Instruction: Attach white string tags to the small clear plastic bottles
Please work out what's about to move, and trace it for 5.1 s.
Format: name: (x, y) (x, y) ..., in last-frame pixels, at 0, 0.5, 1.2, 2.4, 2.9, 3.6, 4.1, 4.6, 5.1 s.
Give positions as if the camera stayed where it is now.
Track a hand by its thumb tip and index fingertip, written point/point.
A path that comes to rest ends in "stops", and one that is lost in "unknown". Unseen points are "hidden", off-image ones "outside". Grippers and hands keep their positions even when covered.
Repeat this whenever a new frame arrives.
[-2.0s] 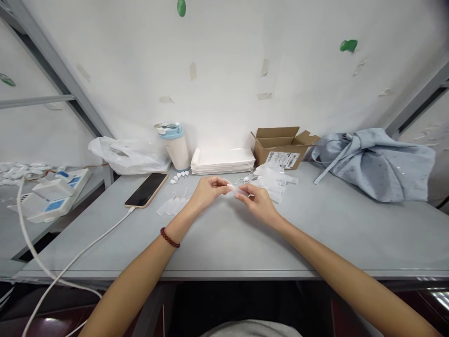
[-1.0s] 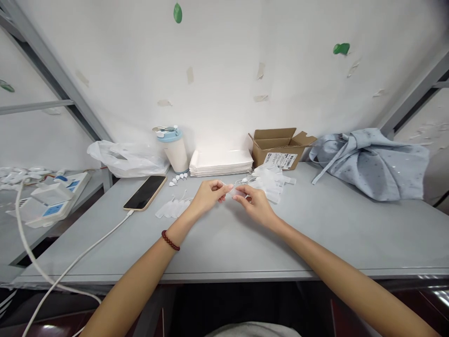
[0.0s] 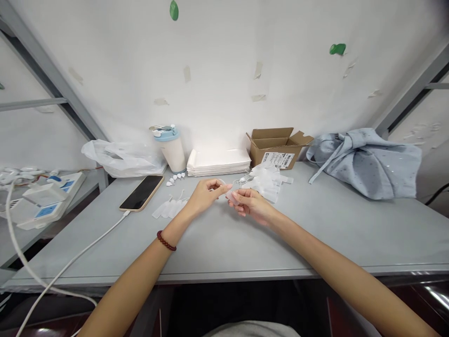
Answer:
small clear plastic bottle: (232, 196) (231, 197) (227, 197) (234, 194) (234, 197) (237, 194) (235, 192) (238, 187) (250, 193)
white string tag cap: (226, 189) (225, 190) (224, 194) (229, 193) (228, 194) (230, 190) (229, 189) (232, 185) (245, 185)
left hand: (234, 185)/(225, 194) (228, 194)/(230, 189) (230, 188)/(218, 205) (235, 190)/(230, 201) (232, 190)/(224, 204) (234, 191)/(229, 200) (234, 187)/(229, 201) (225, 182)/(223, 192) (166, 184)/(172, 182)
right hand: (231, 193)/(232, 203) (232, 193)/(231, 202) (229, 197)/(231, 204) (234, 193)/(236, 204) (230, 197)/(230, 200) (235, 192)/(243, 203) (236, 191)/(238, 204) (237, 185)/(239, 196) (254, 178)/(251, 169)

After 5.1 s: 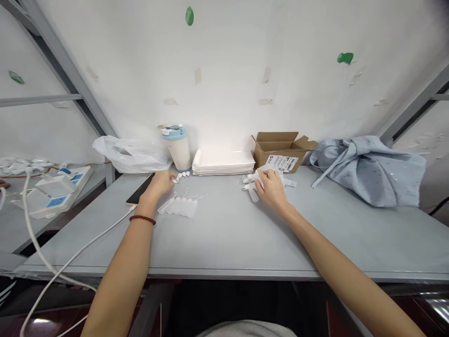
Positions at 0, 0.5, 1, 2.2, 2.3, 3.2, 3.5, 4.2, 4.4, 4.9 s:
small clear plastic bottle: (192, 209) (192, 209) (192, 209) (229, 191) (228, 191) (234, 188) stops
white string tag cap: (174, 181) (176, 183) (183, 178) (218, 182) (217, 183) (220, 185) (221, 185) (219, 186) stops
left hand: (171, 182)/(176, 180) (176, 186)/(177, 186) (186, 181)/(182, 185) (228, 182)/(224, 185) (228, 183)/(223, 186) (230, 188)/(225, 186) (228, 184)/(227, 181) (228, 183)/(226, 187) (227, 182)/(225, 189) (228, 187)/(225, 186)
right hand: (258, 179)/(255, 171) (217, 198)/(215, 200) (195, 206)/(199, 214) (227, 195)/(233, 194) (228, 195)/(233, 194) (232, 188)/(233, 188) stops

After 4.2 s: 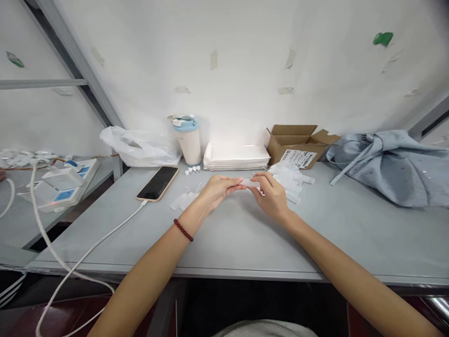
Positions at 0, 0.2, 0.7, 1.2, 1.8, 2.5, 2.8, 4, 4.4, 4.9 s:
white string tag cap: (243, 182) (243, 182) (241, 183) (242, 184) (243, 181) (245, 182) (245, 184) (245, 187) (247, 188) (244, 191)
left hand: (245, 179)/(242, 183) (244, 177)/(241, 185) (246, 183)/(241, 182) (247, 180)/(241, 187) (249, 180)/(243, 187) (249, 180)/(247, 188) (250, 184)/(245, 194) (248, 190)/(241, 201) (254, 189)/(246, 201) (252, 193)/(244, 203)
right hand: (251, 184)/(249, 182) (251, 184)/(248, 184) (249, 185)/(248, 183) (250, 185)/(248, 183) (251, 184)/(250, 180) (252, 181)/(249, 181) (253, 179)/(251, 185) (252, 178)/(257, 189) (252, 177)/(260, 188) (247, 182)/(259, 199)

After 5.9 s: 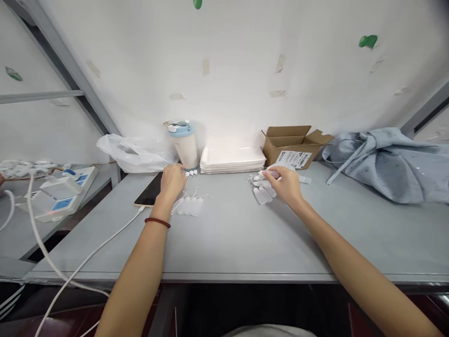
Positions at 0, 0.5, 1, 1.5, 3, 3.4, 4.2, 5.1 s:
small clear plastic bottle: (270, 175) (270, 180) (266, 183) (262, 185) hidden hidden hidden hidden
small clear plastic bottle: (196, 208) (196, 208) (196, 208) (196, 208) (238, 188) stops
white string tag cap: (186, 177) (187, 176) (187, 176) (189, 176) (226, 178) (234, 180) stops
left hand: (182, 172)/(184, 168) (183, 178)/(186, 175) (185, 178)/(189, 174) (187, 180)/(190, 177) (229, 180)/(227, 179) (236, 180)/(233, 178) (237, 182)/(234, 178) (238, 185)/(235, 179)
right hand: (265, 172)/(265, 174) (265, 179)/(264, 178) (260, 181)/(261, 180) (256, 181)/(253, 181) (242, 198)/(236, 181) (238, 198)/(235, 179) (236, 190)/(235, 182) (239, 191)/(232, 181)

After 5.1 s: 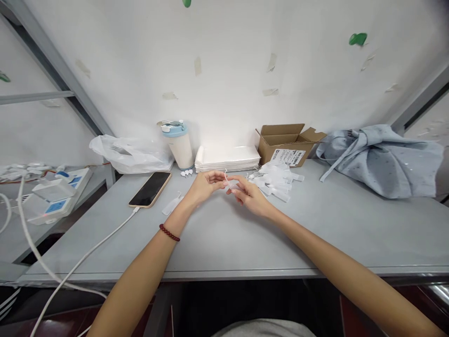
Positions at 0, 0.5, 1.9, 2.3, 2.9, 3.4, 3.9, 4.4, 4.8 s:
left hand: (231, 183)/(229, 178) (230, 184)/(229, 178) (233, 186)/(230, 190) (232, 190)/(233, 188) (234, 190)/(232, 192) (233, 189)/(228, 193) (236, 187)/(230, 196) stops
right hand: (233, 190)/(226, 180) (233, 190)/(229, 183) (235, 184)/(233, 186) (234, 183)/(234, 188) (235, 184)/(237, 189) (237, 179)/(243, 190) (238, 179)/(237, 183) (238, 180)/(235, 182) (238, 181)/(239, 187)

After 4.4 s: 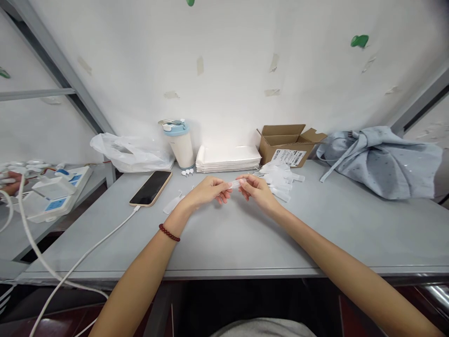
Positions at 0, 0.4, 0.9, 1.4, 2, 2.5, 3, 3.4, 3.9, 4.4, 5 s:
small clear plastic bottle: (236, 184) (237, 185) (238, 188) (241, 191) (243, 191) (254, 173) (256, 179) hidden hidden hidden hidden
white string tag cap: (231, 185) (231, 187) (233, 190) (236, 193) (239, 193) (247, 170) (251, 175) hidden hidden hidden hidden
white string tag cap: (184, 172) (184, 172) (184, 172) (184, 172) (184, 172) (185, 172) (186, 172) (182, 174) (186, 183) (190, 182) (187, 170)
left hand: (237, 184)/(230, 196) (234, 189)/(231, 196) (237, 192)/(231, 203) (236, 197)/(225, 205) (238, 197)/(231, 200) (194, 173)/(196, 171) (181, 178)/(188, 172) (177, 176)/(183, 171) (178, 181)/(184, 180) (188, 185)/(193, 183) (191, 174)/(192, 169)
right hand: (239, 179)/(236, 182) (239, 180)/(240, 187) (239, 179)/(241, 185) (239, 182)/(245, 190) (241, 179)/(246, 188) (254, 171)/(256, 172) (257, 179)/(253, 176) (239, 189)/(237, 188) (237, 193)/(234, 192) (235, 195)/(233, 195) (180, 216)/(192, 199)

